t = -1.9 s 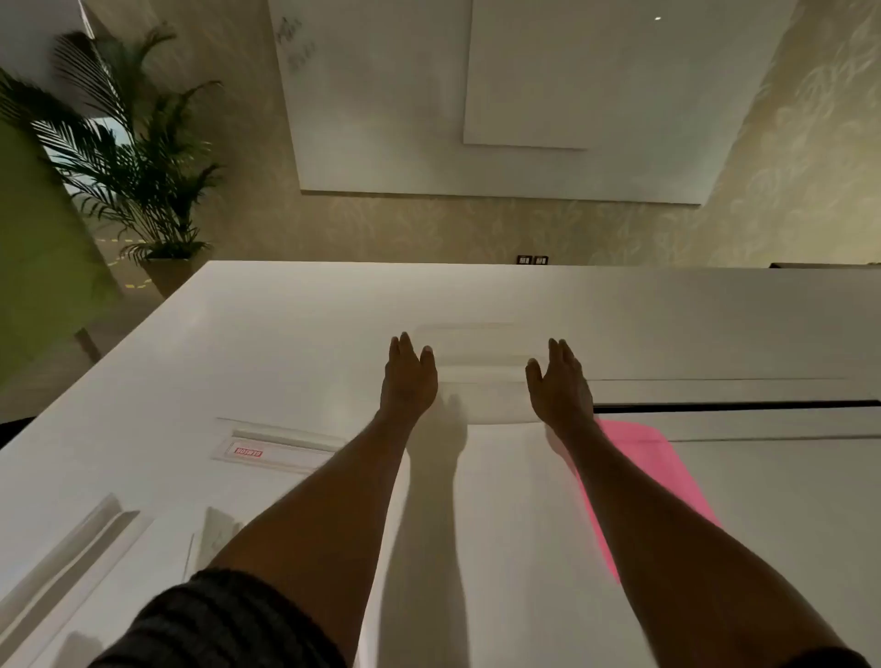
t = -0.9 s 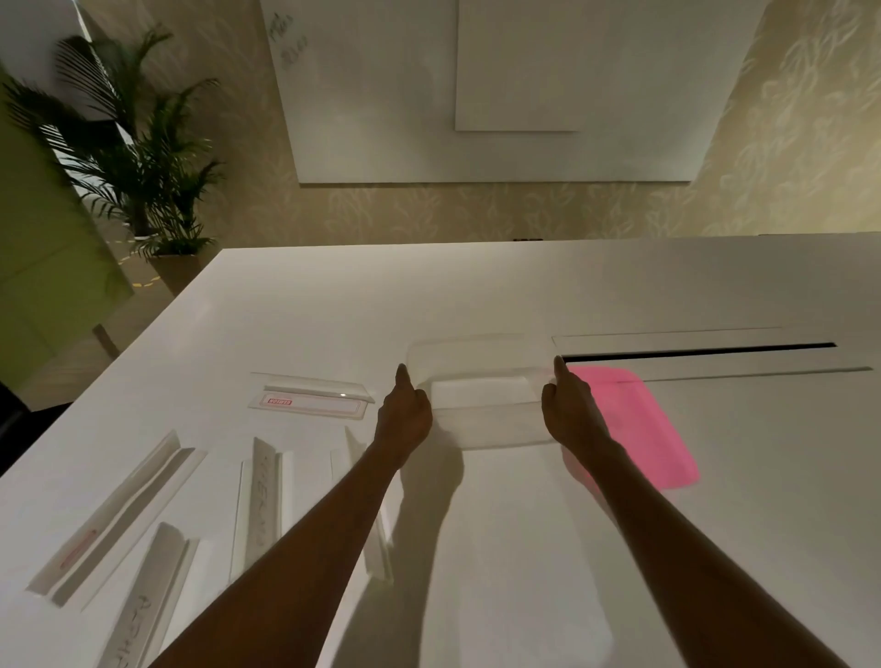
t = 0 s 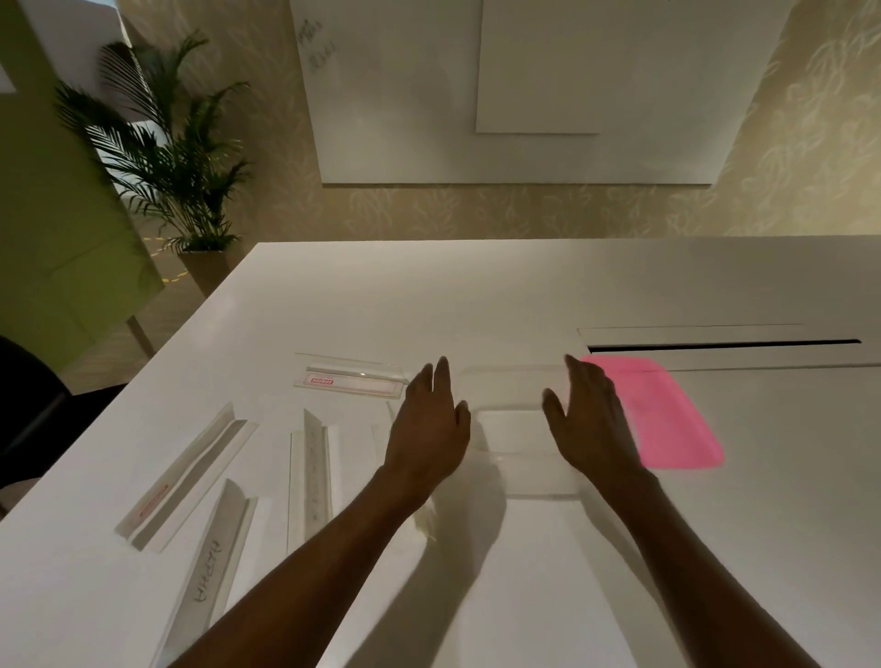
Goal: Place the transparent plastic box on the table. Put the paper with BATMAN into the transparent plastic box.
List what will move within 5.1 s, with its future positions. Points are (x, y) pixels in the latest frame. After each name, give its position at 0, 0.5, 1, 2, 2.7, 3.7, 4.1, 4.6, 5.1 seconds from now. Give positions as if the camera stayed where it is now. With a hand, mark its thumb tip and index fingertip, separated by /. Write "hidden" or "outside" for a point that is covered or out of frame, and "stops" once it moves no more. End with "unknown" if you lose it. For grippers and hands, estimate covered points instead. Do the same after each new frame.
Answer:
BATMAN paper in clear holder: (351, 377) (369, 379) (367, 377) (363, 305) (505, 348) (530, 418) (529, 423) stops
left hand: (456, 398)/(433, 355) (345, 373)/(344, 334) (340, 360)/(343, 366) (386, 334)/(382, 308) (406, 278)/(431, 291) (507, 425)/(498, 399) (497, 414)/(495, 404) (491, 413)/(493, 398) (491, 380)/(482, 367)
right hand: (544, 390)/(567, 355) (387, 363)/(396, 349) (396, 352)/(392, 354) (424, 321)/(432, 319) (566, 342)/(572, 325) (562, 430)/(559, 405) (569, 415)/(560, 400) (564, 420)/(564, 399) (545, 406)/(545, 389)

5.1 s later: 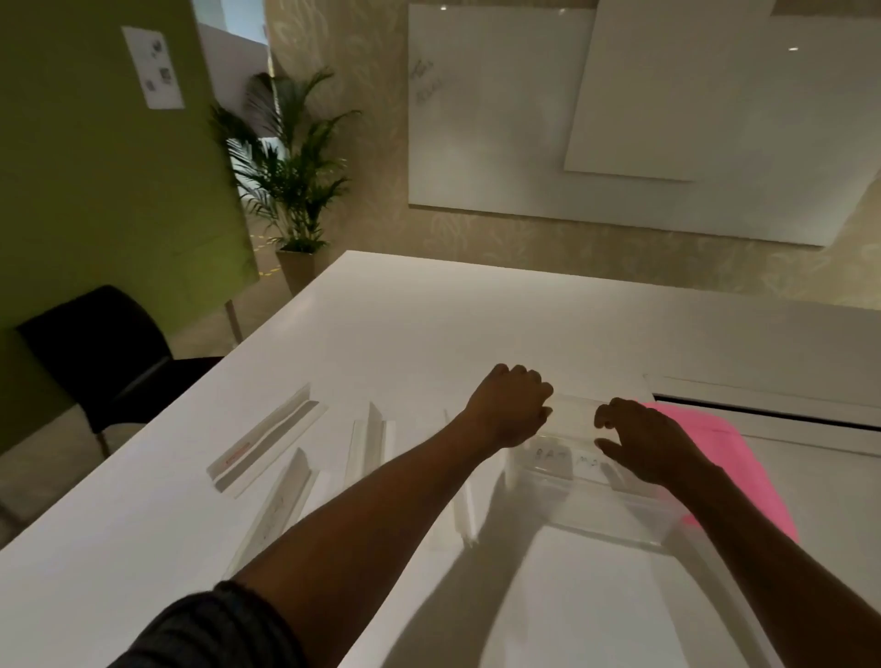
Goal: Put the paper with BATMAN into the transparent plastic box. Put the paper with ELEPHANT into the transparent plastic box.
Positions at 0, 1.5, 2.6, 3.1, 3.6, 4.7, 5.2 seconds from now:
ELEPHANT paper in clear holder: (266, 441) (246, 415) (464, 347) (528, 369) (596, 406) (583, 473) (587, 486)
left hand: (546, 405)/(538, 391) (226, 416)/(232, 421) (412, 380)/(456, 402) (443, 369)/(464, 366) (521, 419)/(514, 380) (537, 478)/(538, 449) (537, 469)/(532, 459)
right hand: (597, 441)/(599, 425) (268, 391)/(270, 393) (428, 378)/(443, 324) (608, 372)/(570, 338) (635, 421)/(640, 387) (615, 487)/(616, 456) (618, 486)/(614, 468)

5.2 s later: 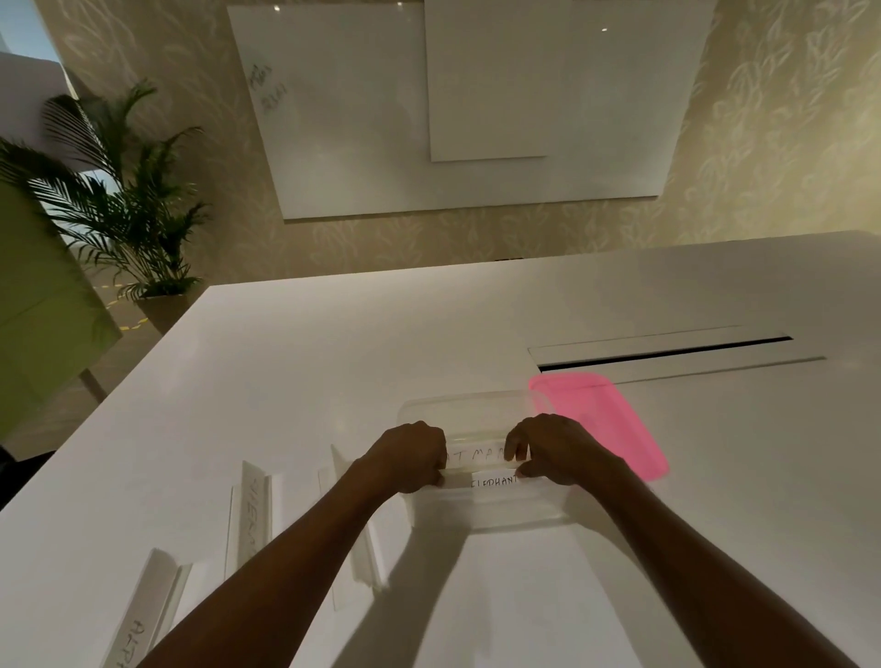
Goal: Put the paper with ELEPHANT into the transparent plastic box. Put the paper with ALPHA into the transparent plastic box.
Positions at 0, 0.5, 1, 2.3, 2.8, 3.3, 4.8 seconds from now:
ALPHA paper in clear holder: (145, 610) (145, 610) (145, 610) (104, 654) (33, 570) (154, 540) (463, 435)
left hand: (438, 479)/(432, 469) (429, 479)/(434, 472) (400, 474)/(402, 447) (91, 603)/(106, 619) (4, 571)/(15, 539) (135, 557)/(140, 545) (432, 454)/(431, 404)
right hand: (516, 471)/(510, 454) (528, 470)/(529, 469) (434, 462)/(434, 456) outside/(88, 624) (112, 562)/(129, 528) (251, 498)/(257, 492) (494, 450)/(489, 410)

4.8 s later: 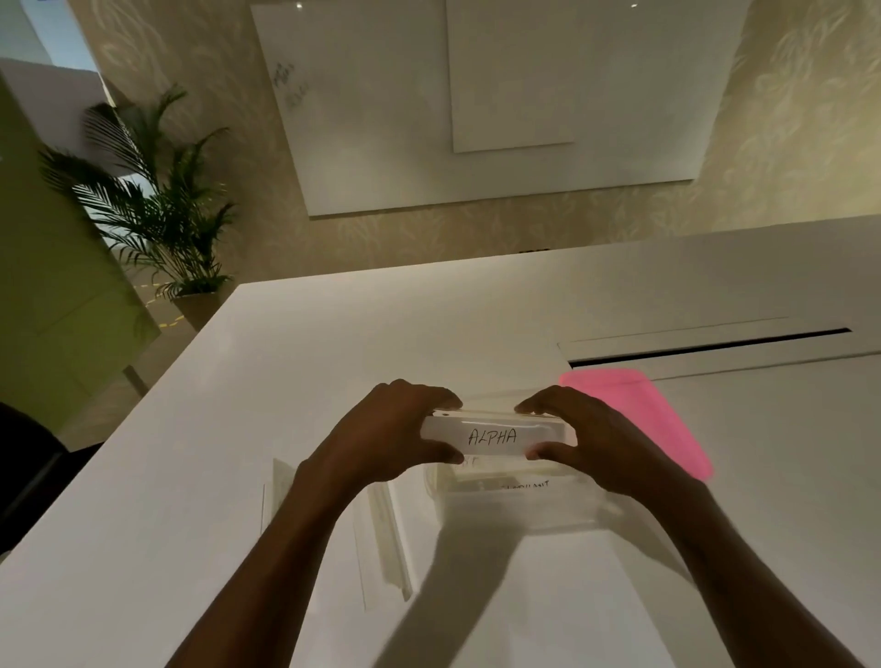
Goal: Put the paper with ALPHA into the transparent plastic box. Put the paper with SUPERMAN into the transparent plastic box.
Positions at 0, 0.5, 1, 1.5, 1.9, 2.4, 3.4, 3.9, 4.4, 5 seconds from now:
ALPHA paper in clear holder: (496, 437) (504, 428) (507, 446) (508, 448) (506, 451) stops
SUPERMAN paper in clear holder: (278, 489) (278, 489) (278, 489) (278, 489) (278, 489) (278, 489) (270, 527) (230, 494) (280, 476) (425, 480)
left hand: (462, 455)/(460, 403) (481, 438)/(478, 396) (480, 449)/(472, 421) (466, 440)/(474, 411) (471, 436)/(475, 415) (377, 430)/(372, 409) (275, 501)/(277, 493) (222, 473)/(220, 467) (261, 486)/(242, 461) (270, 477)/(302, 460)
right hand: (527, 451)/(521, 409) (529, 447)/(526, 415) (535, 445)/(526, 412) (541, 445)/(530, 415) (537, 443)/(535, 426) (470, 435)/(462, 430) (244, 577)/(264, 533) (285, 503)/(301, 466) (369, 460)/(382, 444) (508, 432)/(497, 416)

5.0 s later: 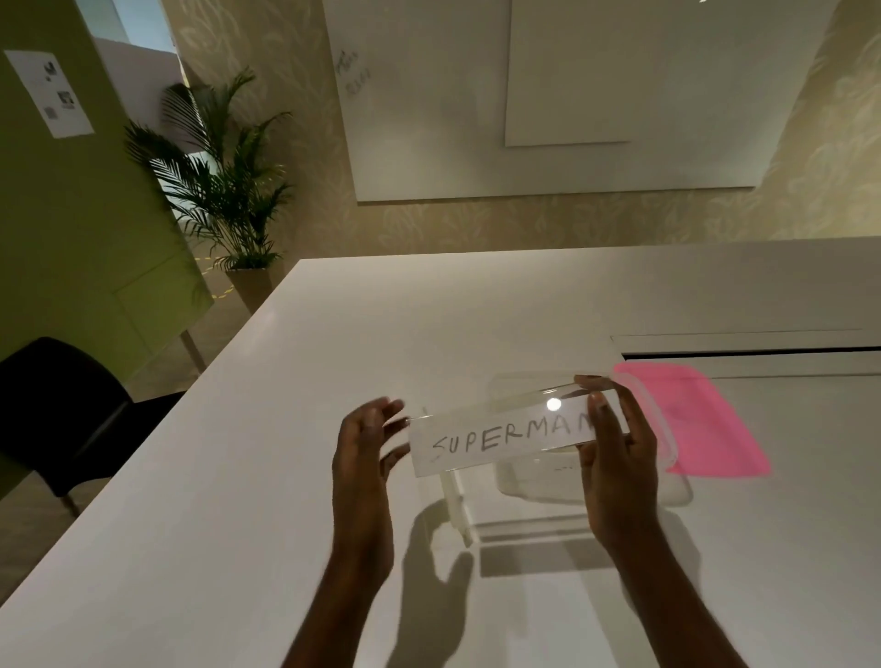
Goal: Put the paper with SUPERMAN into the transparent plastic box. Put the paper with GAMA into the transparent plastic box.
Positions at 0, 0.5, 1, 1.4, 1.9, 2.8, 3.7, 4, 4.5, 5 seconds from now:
SUPERMAN paper in clear holder: (516, 428) (597, 421) (610, 376) (584, 419) (579, 442) stops
GAMA paper in clear holder: (452, 496) (452, 496) (452, 496) (452, 496) (452, 496) (452, 496) (452, 496) (435, 470) (436, 469) (414, 427)
left hand: (377, 413)/(397, 405) (543, 458)/(550, 403) (567, 395)/(571, 354) (557, 432)/(551, 409) (547, 459)/(540, 433) (532, 457)/(529, 438) (439, 390)/(435, 374) (425, 414)/(412, 401) (434, 440)/(426, 452) (391, 406)/(386, 431)
right hand: (595, 394)/(578, 383) (667, 397)/(656, 381) (623, 397)/(621, 358) (603, 452)/(604, 425) (595, 454)/(592, 420) (595, 457)/(598, 434) (467, 460)/(467, 437) (434, 489)/(438, 461) (426, 485)/(431, 474) (436, 454)/(441, 436)

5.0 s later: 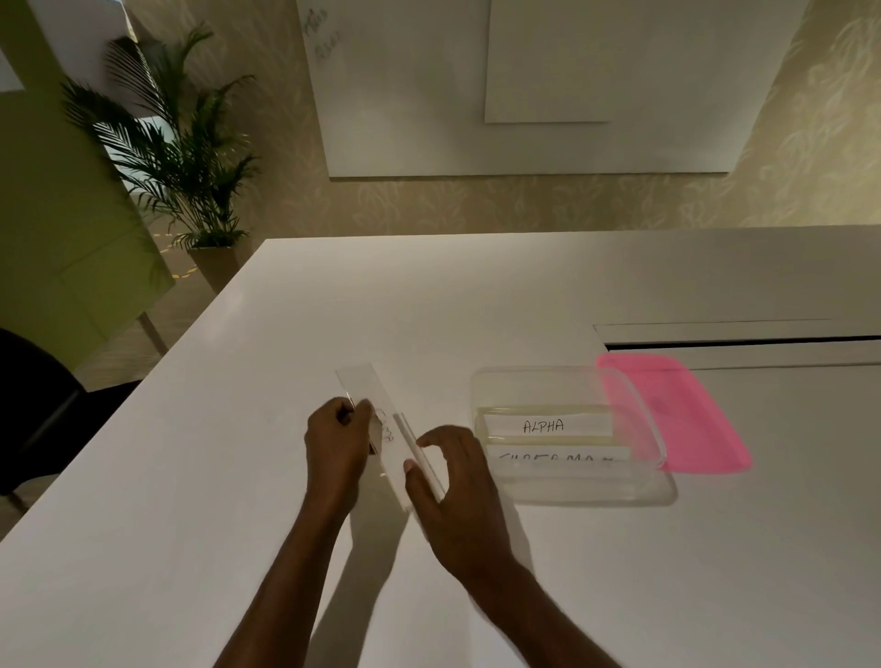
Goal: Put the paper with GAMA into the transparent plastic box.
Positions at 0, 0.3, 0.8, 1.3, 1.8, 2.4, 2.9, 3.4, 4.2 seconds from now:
GAMA paper in clear holder: (390, 434) (392, 398) (452, 396) (515, 423) (550, 406) (566, 388) (559, 414) (554, 421) (552, 419)
left hand: (364, 407)/(359, 435) (361, 388)/(359, 393) (418, 398)/(423, 387) (450, 392)/(447, 369) (512, 433)/(510, 385) (546, 400)/(534, 362) (546, 419)/(533, 382) (524, 413)/(523, 396) (543, 449)/(518, 409)
right hand: (414, 463)/(420, 443) (462, 406)/(474, 389) (512, 384)/(515, 383) (581, 390)/(577, 395) (605, 385)/(618, 362) (577, 411)/(575, 377) (579, 426)/(581, 392) (584, 419)/(576, 392) (584, 459)/(562, 391)

